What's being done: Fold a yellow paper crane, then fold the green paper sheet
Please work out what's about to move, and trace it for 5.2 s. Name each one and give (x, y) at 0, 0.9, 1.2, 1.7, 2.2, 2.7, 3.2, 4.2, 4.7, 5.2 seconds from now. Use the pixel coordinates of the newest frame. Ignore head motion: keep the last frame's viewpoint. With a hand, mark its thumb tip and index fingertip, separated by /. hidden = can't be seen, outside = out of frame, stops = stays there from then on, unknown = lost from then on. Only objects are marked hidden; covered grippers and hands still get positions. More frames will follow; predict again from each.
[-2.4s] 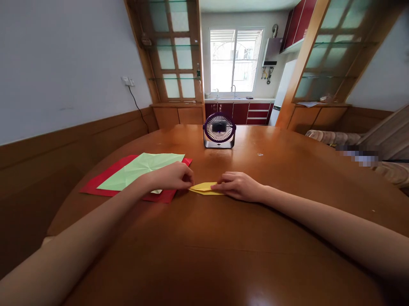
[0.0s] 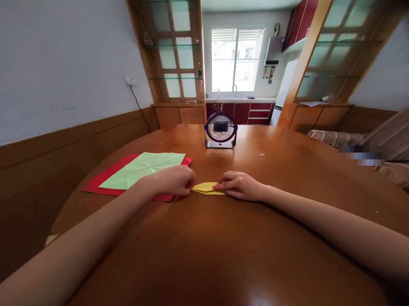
yellow folded origami paper: (216, 189) (216, 189) (216, 188) (216, 189) (216, 189) (215, 188) (216, 188) (216, 188) (218, 188) (224, 187)
left hand: (184, 189)/(185, 193) (204, 191)/(190, 189) (202, 191)/(190, 188) (198, 192)/(193, 189) (197, 192)/(193, 188) (205, 189)/(191, 185) (197, 190)/(190, 185) (210, 193)/(205, 189) (206, 195)/(208, 192) (221, 196)/(224, 193)
right hand: (224, 191)/(212, 190) (225, 194)/(212, 192) (225, 194)/(212, 195) (226, 195)/(212, 197) (228, 199)/(212, 197) (227, 197)/(212, 197) (228, 197)/(212, 197) (228, 198)/(213, 198) (232, 197)/(224, 193) (237, 195)/(230, 195)

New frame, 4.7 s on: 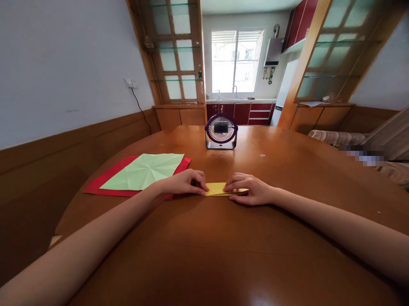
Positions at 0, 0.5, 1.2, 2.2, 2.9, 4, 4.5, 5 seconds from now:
yellow folded origami paper: (219, 189) (225, 188) (226, 188) (229, 188) (231, 188) (226, 189) stops
left hand: (207, 196)/(208, 194) (221, 197)/(225, 194) (221, 197)/(225, 198) (230, 199)/(236, 193) (229, 199)/(235, 193) (213, 199)/(222, 200) (198, 198)/(206, 205) (201, 196)/(201, 203)
right hand: (232, 198)/(224, 194) (237, 196)/(230, 196) (243, 197)/(235, 198) (261, 191)/(253, 191) (257, 200)/(241, 195) (257, 198)/(239, 192) (261, 193)/(248, 192) (260, 196)/(249, 194)

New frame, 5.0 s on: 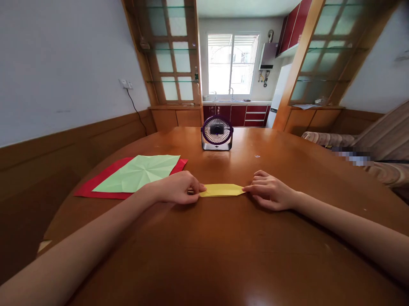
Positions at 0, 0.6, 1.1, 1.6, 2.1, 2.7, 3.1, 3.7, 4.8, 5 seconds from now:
left hand: (196, 198)/(197, 204) (204, 195)/(203, 202) (202, 195)/(198, 202) (196, 197)/(195, 202) (204, 191)/(201, 190) (201, 191)/(192, 185) (197, 194)/(193, 183) (194, 191)/(188, 181) (192, 187)/(190, 184) (193, 188)/(189, 186)
right hand: (254, 196)/(243, 195) (251, 200)/(238, 198) (232, 209)/(214, 191) (228, 210)/(211, 192) (228, 210)/(212, 191) unknown

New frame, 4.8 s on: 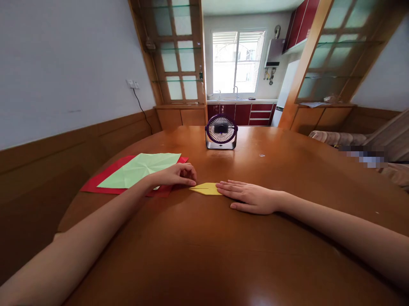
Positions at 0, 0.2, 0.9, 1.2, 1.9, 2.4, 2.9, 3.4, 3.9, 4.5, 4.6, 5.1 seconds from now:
yellow folded origami paper: (215, 189) (216, 189) (215, 189) (216, 189) (219, 189) (224, 189) (223, 197) stops
left hand: (197, 185)/(194, 182) (197, 186)/(193, 185) (210, 193)/(204, 185) (212, 194)/(212, 194) (211, 193)/(209, 199) (210, 184)/(208, 187) (220, 191)/(216, 184) (219, 191)/(225, 192) (222, 187)/(225, 178) (223, 185)/(228, 175) (224, 186)/(229, 176) (215, 198)/(224, 190)
right hand: (233, 209)/(216, 189) (233, 209)/(216, 190) (233, 210)/(216, 191) (233, 209)/(215, 192) (239, 203)/(224, 196) (241, 211)/(227, 204) (238, 198)/(224, 196) (238, 202)/(224, 197) stops

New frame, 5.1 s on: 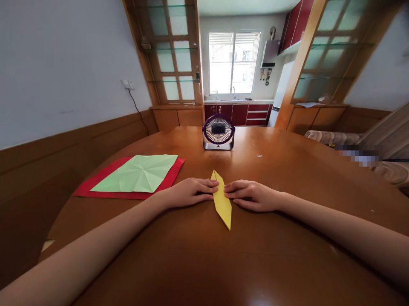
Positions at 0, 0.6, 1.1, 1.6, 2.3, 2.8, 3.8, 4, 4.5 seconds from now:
left hand: (212, 199)/(222, 191) (211, 198)/(215, 198) (215, 194)/(218, 195) (218, 192)/(215, 194) (220, 190)/(215, 194) (218, 189)/(209, 173) (215, 189)/(210, 173) stops
right hand: (236, 203)/(223, 200) (236, 199)/(222, 195) (233, 199)/(221, 193) (225, 191)/(223, 193) (226, 186)/(231, 194) (225, 185)/(231, 188) (224, 185)/(222, 181) stops

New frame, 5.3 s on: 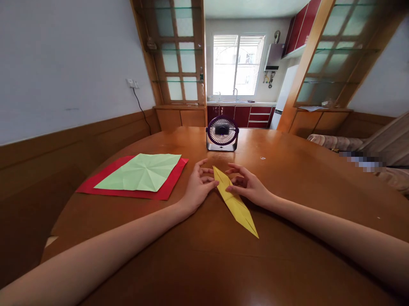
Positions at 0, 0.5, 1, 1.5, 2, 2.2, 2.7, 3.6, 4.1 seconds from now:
yellow folded origami paper: (232, 197) (234, 197) (233, 191) (232, 189) (232, 188) (233, 189) (232, 188) (233, 188) (230, 194)
left hand: (220, 181)/(209, 161) (224, 177)/(222, 173) (218, 173)/(217, 171) (218, 172)/(217, 170) (219, 173)/(218, 173) (219, 172)/(218, 173) (219, 172)/(217, 172) (215, 168)/(214, 174) (215, 178)/(210, 181)
right hand: (228, 189)/(226, 166) (227, 191)/(227, 189) (228, 188)/(229, 191) (228, 194)/(228, 191) (227, 195)/(229, 191) (229, 200)/(230, 192) (228, 196)/(229, 192) (232, 182)/(231, 189) (230, 187)/(232, 192)

